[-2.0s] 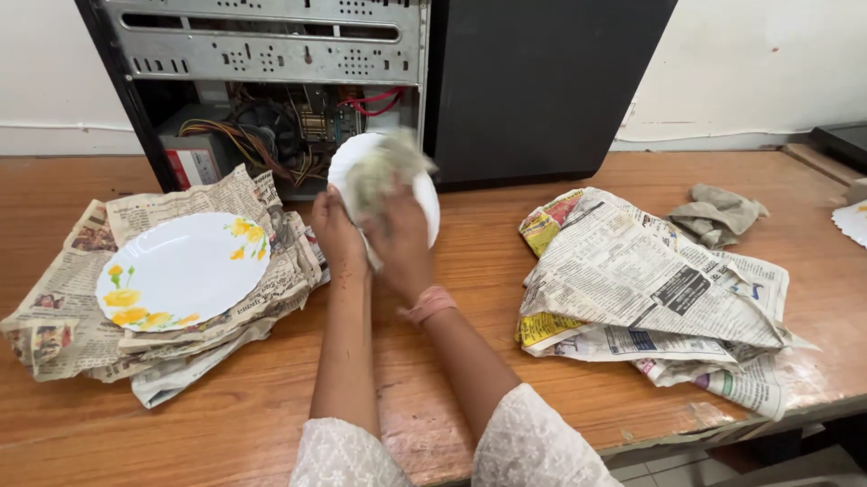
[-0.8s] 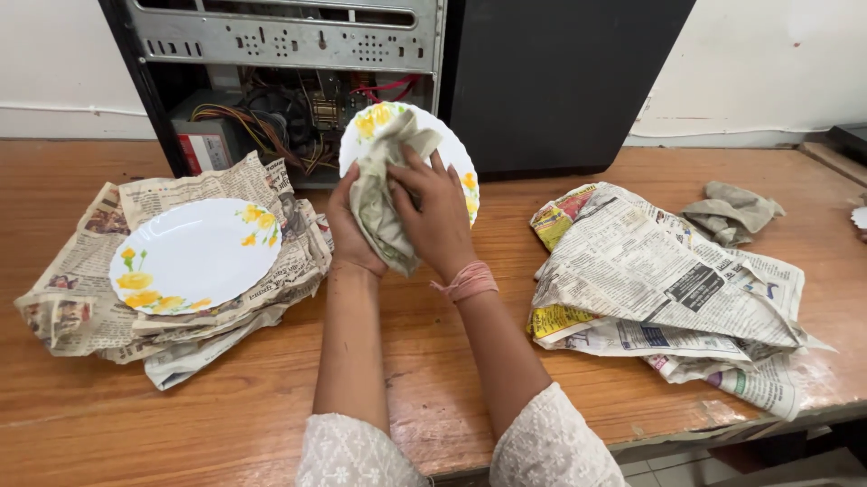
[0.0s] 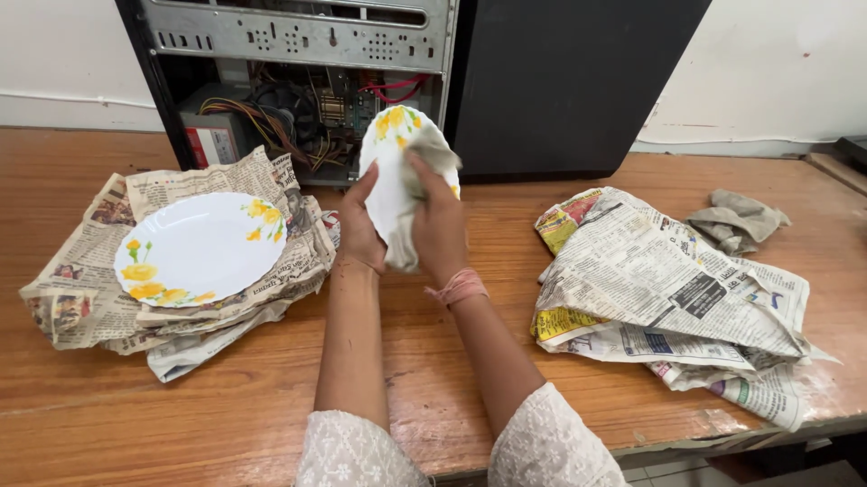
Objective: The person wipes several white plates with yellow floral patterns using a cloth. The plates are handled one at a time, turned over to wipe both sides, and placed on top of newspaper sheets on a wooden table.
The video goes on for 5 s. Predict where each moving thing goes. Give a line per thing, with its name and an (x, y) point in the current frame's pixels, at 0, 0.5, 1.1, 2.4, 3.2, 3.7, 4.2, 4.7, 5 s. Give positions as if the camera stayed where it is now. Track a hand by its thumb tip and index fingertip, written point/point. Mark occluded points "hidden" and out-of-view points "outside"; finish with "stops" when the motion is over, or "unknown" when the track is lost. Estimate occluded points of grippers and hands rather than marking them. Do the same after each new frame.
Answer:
pale green wiping cloth: (420, 183) (457, 184) (448, 211) hidden (294, 216) (364, 218) (405, 266) (410, 269) (403, 270)
white plate with yellow flowers: (409, 179) (398, 168) (414, 182) (399, 261) (231, 218) (210, 245) stops
white plate with yellow flowers: hidden hidden hidden (639, 294) (639, 294) (639, 294) (639, 294) (653, 300) (604, 225)
large folded off-white newspaper: (657, 277) (657, 277) (657, 277) (398, 151) (126, 258) (143, 251) (178, 296) stops
left hand: (371, 166)/(398, 153) (357, 163)/(386, 147) (372, 168)/(396, 158) (315, 182)/(311, 142) (141, 293)/(117, 274) (137, 287)/(55, 279) (564, 310)/(566, 271) (614, 322)/(611, 326) (577, 225)/(573, 231)
right hand: (426, 200)/(412, 154) (452, 199)/(455, 160) (468, 191)/(479, 171) (438, 211)/(436, 205) (319, 189)/(331, 186) (387, 197)/(394, 195) (424, 287)/(422, 259) (429, 283)/(425, 259) (424, 274)/(427, 253)

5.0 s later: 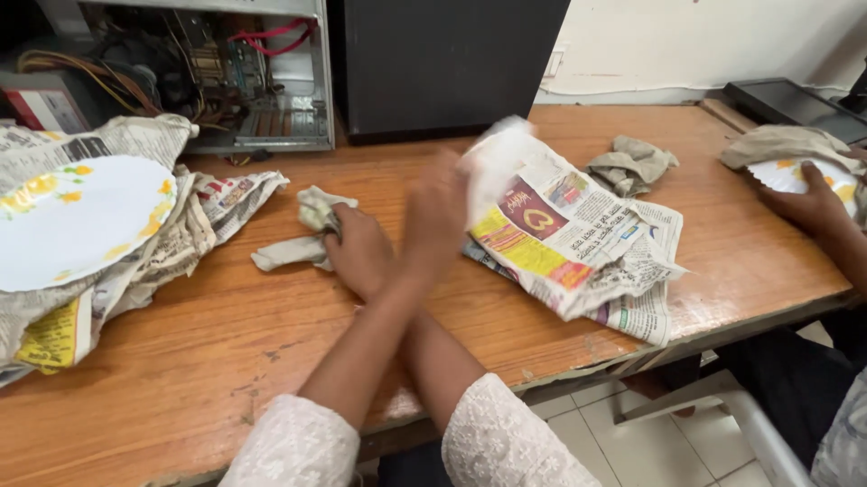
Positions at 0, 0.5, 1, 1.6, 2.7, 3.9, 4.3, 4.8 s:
pale green wiping cloth: (308, 230) (317, 164) (384, 191) (230, 209) (438, 317) (348, 288) (300, 242) (352, 197)
white plate with yellow flowers: (74, 221) (74, 221) (74, 221) (74, 221) (74, 221) (74, 221) (80, 216) (184, 106)
white plate with yellow flowers: (492, 169) (267, 166) (287, 180) (255, 179) (512, 188) (501, 244) stops
left hand: (463, 170)/(464, 177) (195, 152)/(214, 149) (198, 151)/(230, 163) (196, 169)/(249, 148) (465, 161)/(493, 167) (182, 205)/(115, 176) (143, 231)/(126, 225) (235, 143)/(237, 115)
right hand: (330, 232)/(333, 211) (337, 201)/(348, 151) (377, 162)/(377, 154) (269, 252)/(237, 205) (441, 269)/(447, 252) (368, 292)/(340, 264) (307, 251)/(300, 223) (341, 200)/(354, 180)

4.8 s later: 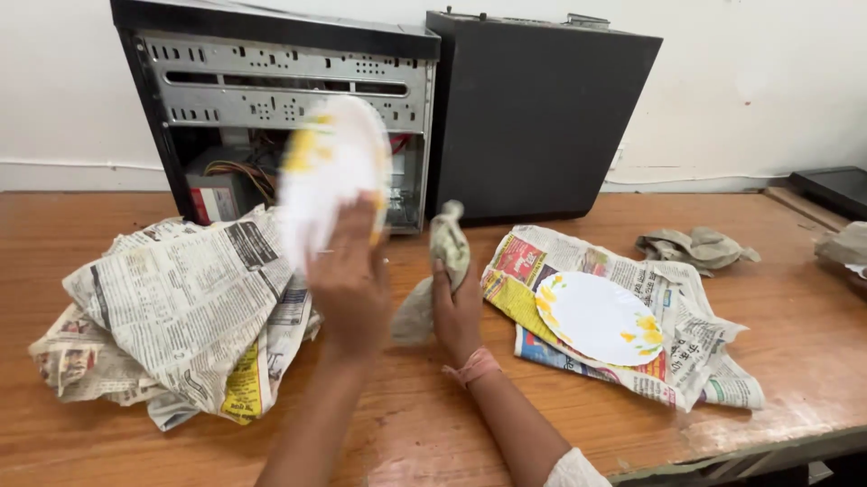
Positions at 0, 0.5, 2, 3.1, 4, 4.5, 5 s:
pale green wiping cloth: (440, 264) (435, 243) (444, 253) (430, 334) (678, 411) (671, 399) (425, 315)
white plate with yellow flowers: (335, 189) (401, 234) (349, 231) (221, 229) (601, 286) (584, 298) (609, 309)
white plate with yellow flowers: hidden hidden hidden (142, 318) (142, 318) (142, 318) (221, 293)
large folded off-white newspaper: (190, 311) (190, 311) (190, 311) (377, 235) (659, 294) (617, 299) (617, 299)
left hand: (375, 218)/(374, 196) (351, 232)/(372, 224) (283, 231)/(325, 198) (130, 290)/(172, 207) (565, 266)/(571, 262) (562, 297)/(528, 285) (302, 285)/(258, 261)
right hand: (433, 266)/(441, 249) (430, 255)/(447, 221) (452, 267)/(452, 235) (410, 283)/(413, 283) (679, 348)/(679, 339) (665, 326)/(686, 308) (417, 264)/(431, 245)

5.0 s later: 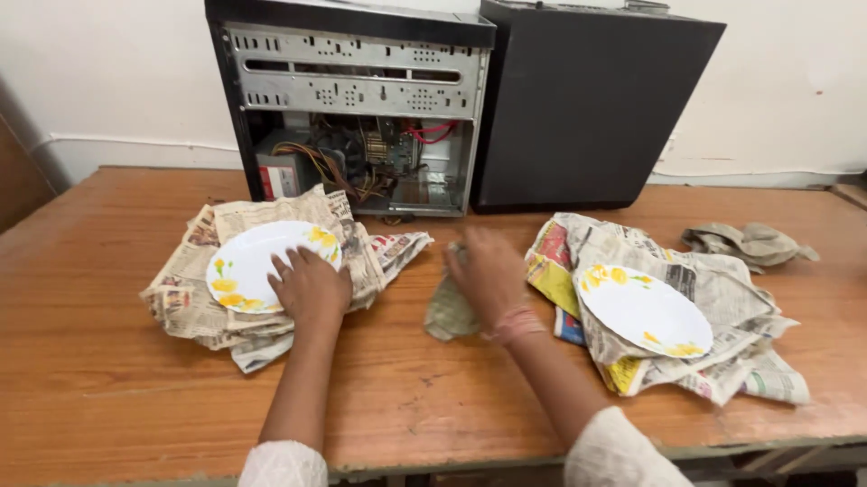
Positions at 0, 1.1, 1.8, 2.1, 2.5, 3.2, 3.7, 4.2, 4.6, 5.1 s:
pale green wiping cloth: (451, 300) (443, 269) (419, 239) (479, 251) (444, 236) (453, 257) (372, 337) (555, 327) (675, 385) (697, 387)
white plate with yellow flowers: (272, 265) (308, 182) (442, 233) (437, 227) (431, 207) (400, 228) (259, 199) (418, 228) (656, 268) (650, 284)
yellowed newspaper piece: (305, 237) (305, 237) (305, 237) (305, 237) (305, 237) (305, 237) (203, 288) (540, 252) (668, 294) (626, 275)
left hand: (341, 267)/(303, 242) (325, 188)/(322, 207) (386, 222)/(408, 224) (375, 211)/(397, 209) (369, 209)/(395, 202) (362, 215)/(390, 201) (218, 246)/(241, 201) (358, 211)/(403, 189) (586, 235)/(600, 241) (601, 262)/(592, 260)
right hand: (446, 252)/(460, 235) (462, 260)/(460, 250) (410, 266)/(419, 224) (500, 216)/(481, 213) (454, 250)/(455, 236) (468, 256)/(464, 232) (363, 288)/(351, 253) (564, 279)/(571, 276) (701, 342)/(704, 338) (722, 360)/(767, 353)

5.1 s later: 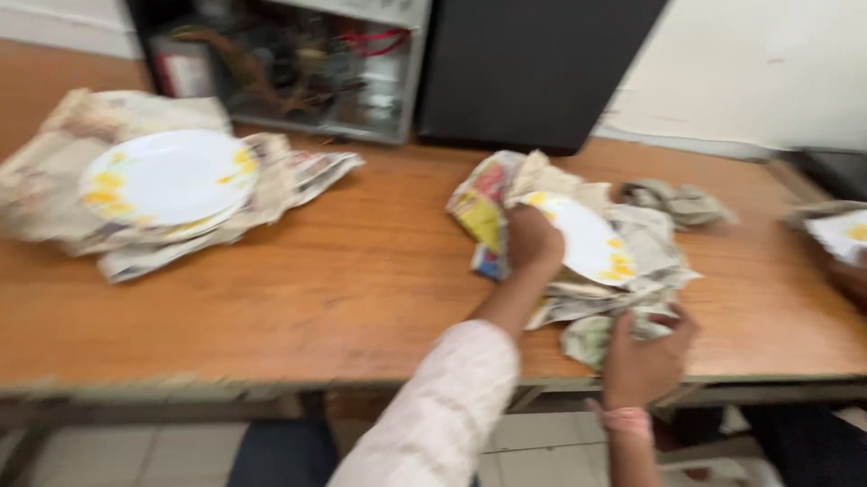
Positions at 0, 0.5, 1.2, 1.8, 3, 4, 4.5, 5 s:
pale green wiping cloth: (603, 338) (601, 341) (387, 246) (369, 193) (323, 239) (426, 211) (363, 266) (558, 348)
white plate with yellow flowers: (576, 238) (557, 249) (557, 249) (557, 249) (557, 249) (557, 249) (557, 249) hidden
white plate with yellow flowers: (169, 179) (169, 179) (183, 178) (410, 206) (351, 205) (422, 209) (358, 304) (561, 381)
yellowed newspaper piece with photos: (68, 169) (68, 169) (68, 169) (68, 169) (68, 169) (344, 159) (393, 115) (568, 215)
left hand: (535, 215)/(527, 213) (456, 204)/(449, 196) (246, 178)/(231, 195) (356, 173)/(372, 181) (285, 166)/(342, 163) (383, 213)/(376, 184) (368, 108)/(364, 110) (542, 266)/(551, 268)
right hand: (628, 314)/(669, 308) (626, 324)/(659, 324) (388, 205)/(404, 191) (379, 212)/(380, 175) (333, 231)/(321, 204) (444, 209)/(429, 199) (366, 245)/(350, 239) (567, 329)/(547, 292)

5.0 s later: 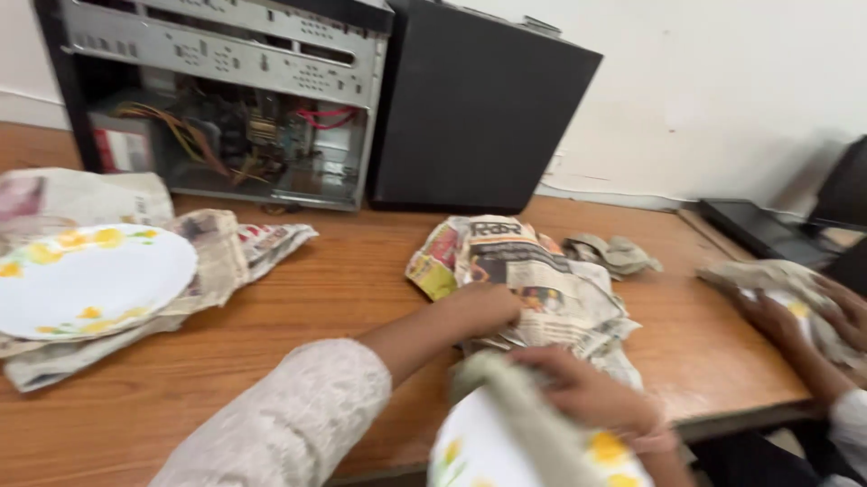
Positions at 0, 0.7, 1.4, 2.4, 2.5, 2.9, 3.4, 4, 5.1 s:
pale green wiping cloth: (528, 413) (577, 272) (546, 197) (369, 226) (373, 218) (394, 222) (413, 232) (301, 241) (371, 265)
white plate with yellow flowers: (535, 453) (540, 274) (542, 295) stops
white plate with yellow flowers: (89, 281) (89, 281) (89, 281) (161, 129) (229, 136) (345, 216) (352, 220) (323, 223) (296, 211)
left hand: (505, 323)/(514, 324) (535, 340)/(516, 325) (288, 254)/(276, 246) (161, 148)/(182, 160) (222, 151)/(245, 165) (294, 200)/(318, 205) (282, 207)/(308, 215) (269, 203)/(320, 210) (227, 211)/(263, 191)
right hand: (535, 392)/(513, 352) (588, 270)/(597, 272) (564, 202)/(570, 187) (386, 228)/(392, 207) (382, 227)/(390, 202) (388, 222)/(398, 197) (422, 213)/(412, 209) (312, 264)/(310, 247) (377, 240)/(360, 239)

